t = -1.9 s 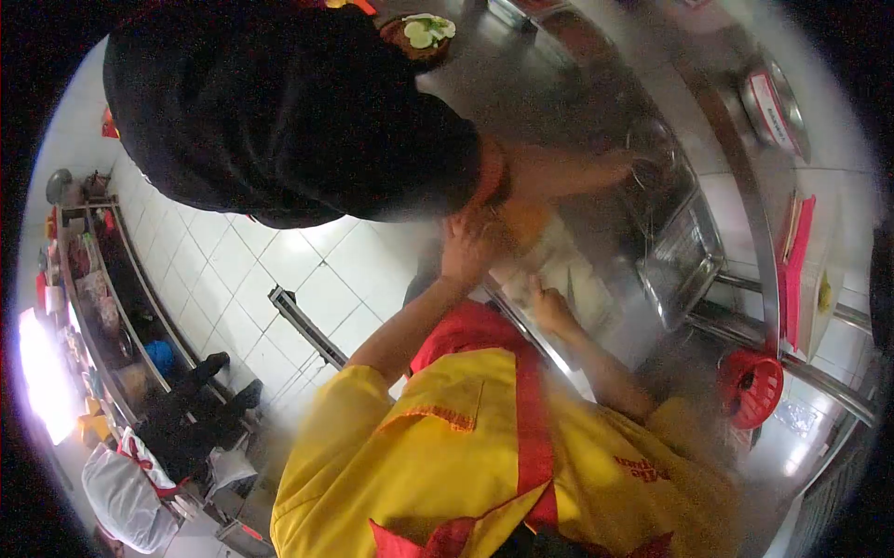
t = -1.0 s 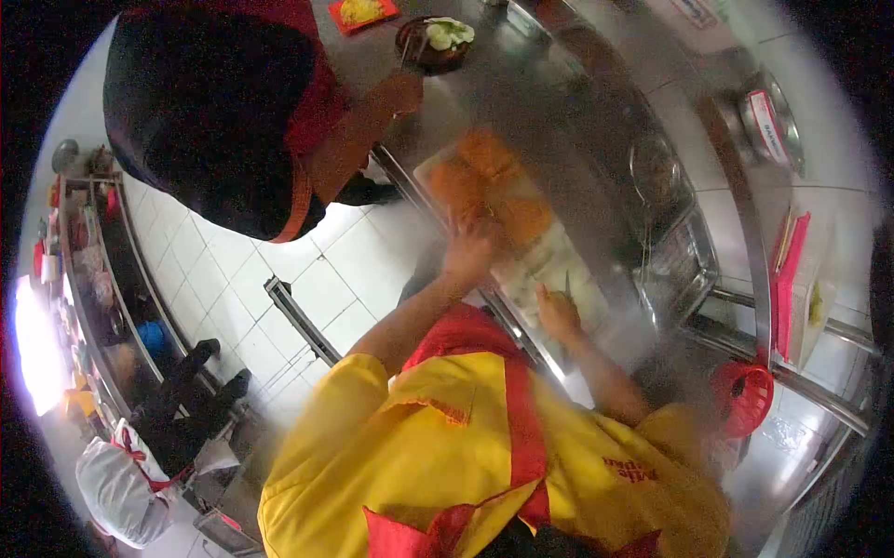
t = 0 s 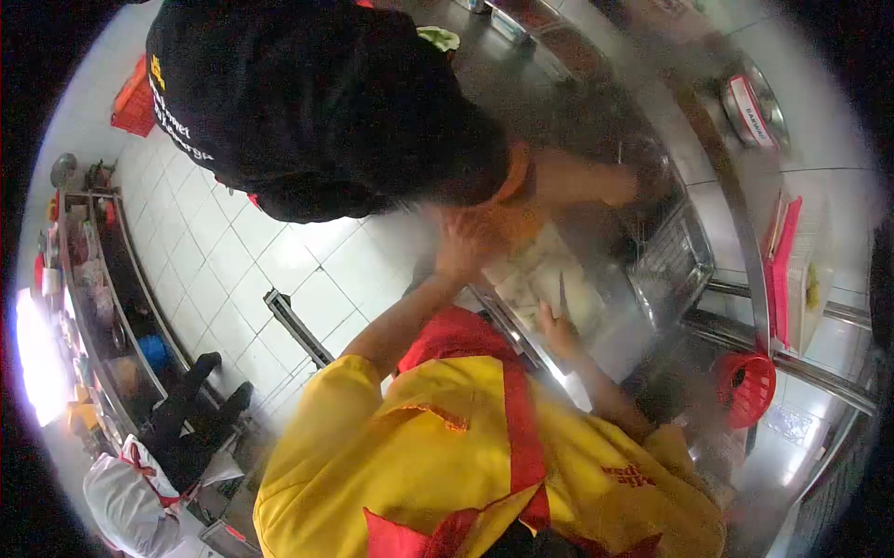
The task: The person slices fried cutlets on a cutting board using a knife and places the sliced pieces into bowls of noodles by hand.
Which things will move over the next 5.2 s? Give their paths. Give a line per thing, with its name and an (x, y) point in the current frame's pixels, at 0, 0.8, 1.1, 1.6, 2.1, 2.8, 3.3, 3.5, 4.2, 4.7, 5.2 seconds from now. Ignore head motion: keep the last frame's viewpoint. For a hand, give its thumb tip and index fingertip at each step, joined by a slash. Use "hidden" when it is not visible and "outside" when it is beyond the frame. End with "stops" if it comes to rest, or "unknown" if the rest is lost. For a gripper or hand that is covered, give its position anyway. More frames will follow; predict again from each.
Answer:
large knife with yellow handle: (534, 287) (535, 283) (529, 275) (529, 273) (542, 319) (542, 294) (557, 287) (569, 291) (537, 286) (540, 283) (568, 242)
left hand: (493, 249)/(490, 225) (485, 245)/(480, 223) (490, 243)/(486, 222) (492, 252)/(490, 230) (492, 249)/(488, 226) (502, 250)/(487, 211) (502, 248)/(492, 208) (492, 246)/(483, 214) (369, 330)/(367, 333) (396, 303)/(388, 300) (520, 246)/(502, 214)
right hand: (541, 309)/(548, 325) (556, 302)/(560, 340) (545, 288)/(552, 328) (538, 281)/(548, 323) (560, 364)/(558, 346) (554, 302)/(556, 331) (568, 296)/(561, 328) (579, 291)/(574, 313) (558, 313)/(571, 310) (558, 304)/(572, 302) (586, 267)/(586, 275)

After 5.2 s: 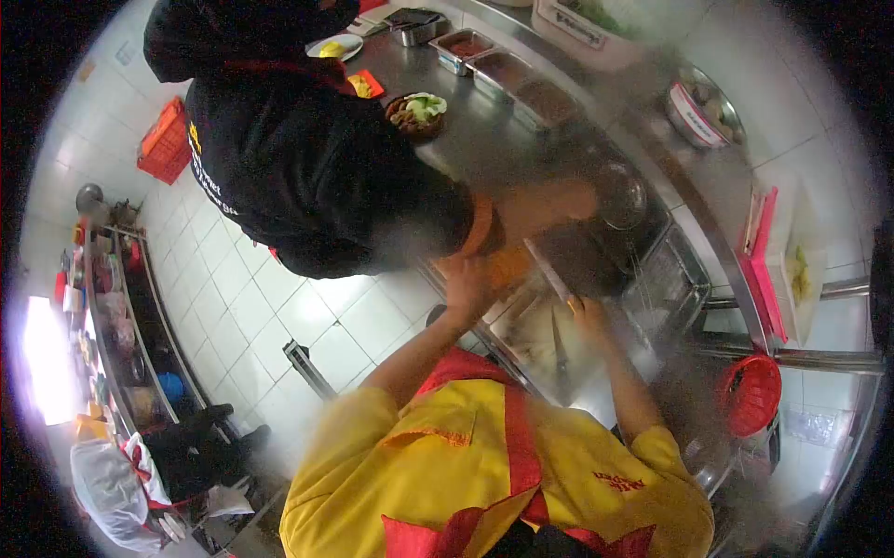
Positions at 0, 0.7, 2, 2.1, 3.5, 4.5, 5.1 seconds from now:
large knife with yellow handle: (553, 278) (552, 271) (538, 276) (540, 279) (543, 281) (548, 290) (471, 335)
sliced golden fried cutlet: (506, 266) (509, 264) (504, 276) (505, 277) (508, 274) (511, 281) (434, 336)
left hand: (505, 283)/(487, 255) (518, 286)/(495, 252) (482, 288)/(483, 263) (483, 290)/(485, 266) (494, 286)/(493, 257) (489, 296)/(489, 270) (418, 364)/(408, 331)
right hand: (571, 298)/(575, 306) (577, 291)/(575, 282) (534, 283)/(553, 274) (535, 280)/(551, 272) (537, 288)/(549, 279) (543, 293)/(559, 275) (466, 346)/(495, 335)

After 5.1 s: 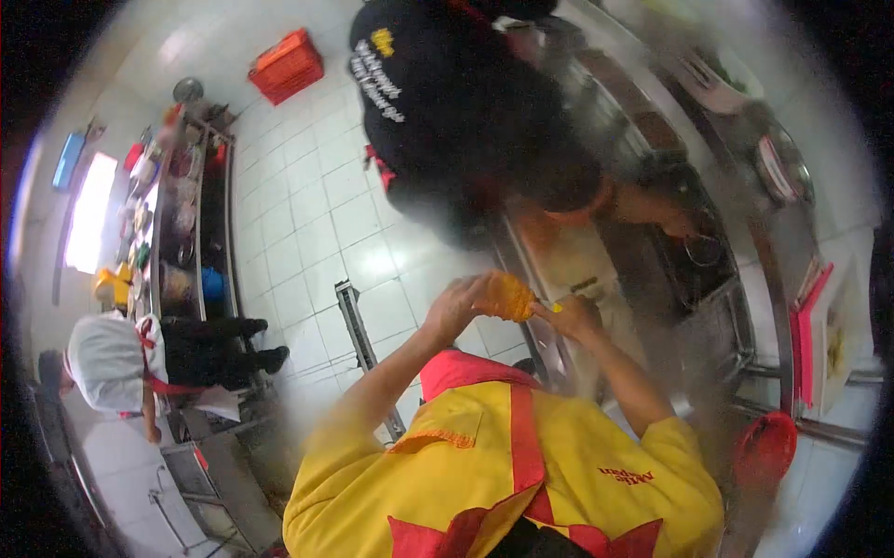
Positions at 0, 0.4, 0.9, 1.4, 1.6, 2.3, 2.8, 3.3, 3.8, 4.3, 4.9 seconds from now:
large knife with yellow handle: (541, 303) (384, 272) (257, 224) (210, 172) (201, 167) (167, 171) (139, 187) (125, 225) (125, 241) stops
sliced golden fried cutlet: (504, 296) (383, 277) (271, 242) (222, 201) (214, 195) (178, 190) (152, 209) (139, 243) (142, 256) stops
left hand: (485, 310)/(489, 274) (338, 292)/(312, 247) (231, 255)/(207, 228) (192, 200)/(174, 185) (184, 192)/(169, 181) (153, 190)/(142, 185) (133, 201)/(124, 202) (123, 239)/(115, 241) (128, 250)/(121, 258) (124, 241)/(117, 256) (124, 243)/(119, 257)
right hand: (535, 309)/(560, 313) (378, 277)/(414, 281) (250, 228)/(279, 220) (206, 174)/(226, 161) (198, 169)/(216, 156) (165, 172)/(176, 161) (136, 186)/(145, 178) (122, 224)/(130, 215) (123, 241)/(129, 233) (123, 240)/(129, 233) (125, 234)/(129, 227)

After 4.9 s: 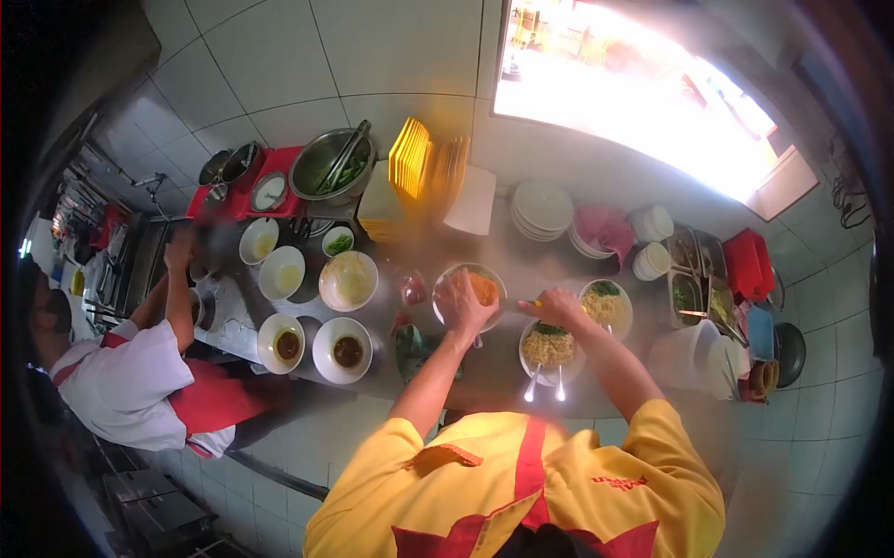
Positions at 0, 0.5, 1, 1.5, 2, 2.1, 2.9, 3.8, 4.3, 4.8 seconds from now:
large knife with yellow handle: (517, 303) (536, 315) (586, 321) (472, 396) (325, 531) (352, 484) (218, 543) outside outside outside
left hand: (494, 299)/(463, 268) (490, 299)/(457, 270) (489, 312)/(459, 293) (432, 524)/(414, 530) outside outside outside outside outside outside
right hand: (521, 306)/(547, 309) (569, 314)/(590, 315) (610, 316)/(621, 320) (513, 392)/(529, 383) (336, 528)/(351, 513) (358, 483)/(367, 469) (215, 534)/(216, 530) outside outside outside

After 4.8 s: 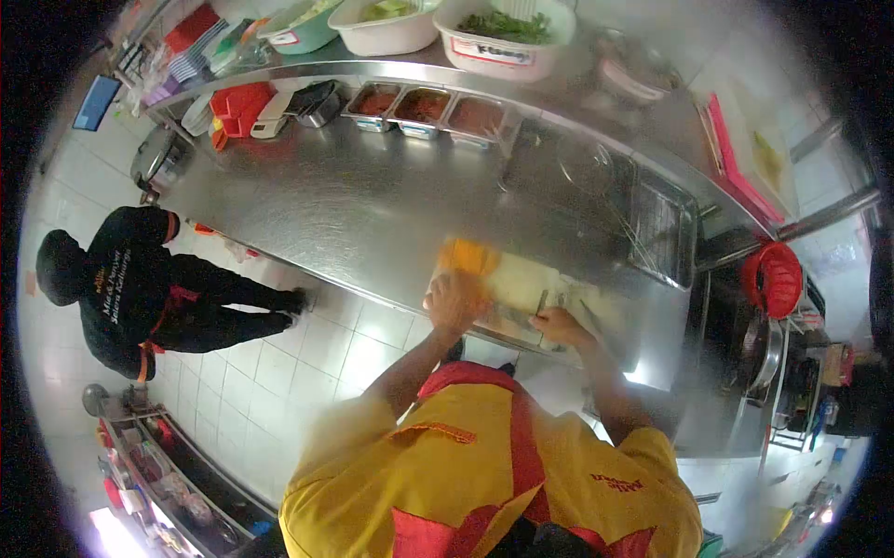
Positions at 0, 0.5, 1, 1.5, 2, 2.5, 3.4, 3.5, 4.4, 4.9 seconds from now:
large knife with yellow handle: (517, 317) (491, 297) (482, 300) (336, 378) (249, 472) (192, 477) (157, 504) (158, 513) (160, 535) (159, 534)
sliced golden fried cutlet: (462, 293) (468, 290) (472, 301) (335, 385) (246, 473) (189, 480) (153, 496) (154, 504) (160, 528) (164, 533)
left hand: (486, 303)/(461, 273) (489, 304)/(466, 269) (496, 314)/(467, 280) (353, 385)/(312, 384) (248, 470)/(228, 481) (184, 472)/(176, 486) (145, 492)/(142, 502) (146, 499)/(144, 510) (150, 524)/(151, 537) (154, 529)/(156, 540)
right hand: (531, 320)/(539, 325) (492, 300)/(511, 311) (493, 302)/(504, 308) (347, 373)/(367, 363) (248, 461)/(263, 448) (186, 471)/(194, 461) (148, 491)/(153, 484) (149, 499)/(152, 492) (153, 526)/(156, 520) (156, 532)/(158, 526)

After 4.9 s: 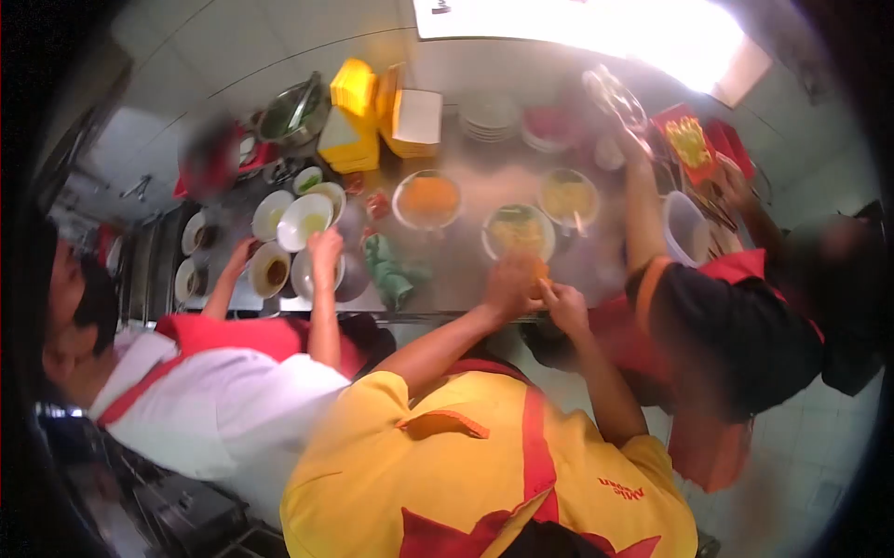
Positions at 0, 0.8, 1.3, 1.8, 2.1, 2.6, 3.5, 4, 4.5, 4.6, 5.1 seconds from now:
large knife with yellow handle: (538, 273) (540, 246) (580, 283) (587, 332) (514, 387) (353, 528) outside outside outside outside outside
sliced golden fried cutlet: (529, 275) (515, 232) (518, 232) (515, 235) (513, 235) (513, 235) hidden hidden hidden hidden hidden
left hand: (545, 299)/(538, 254) (531, 241)/(503, 207) (536, 236)/(510, 206) (547, 250)/(520, 221) (473, 344)/(458, 329) (385, 545)/(398, 541) outside outside outside outside outside
right hand: (543, 284)/(548, 294) (545, 242)/(554, 254) (605, 302)/(607, 319) (614, 359)/(609, 374) (550, 394)/(563, 407) (351, 522)/(369, 510) outside outside outside outside outside

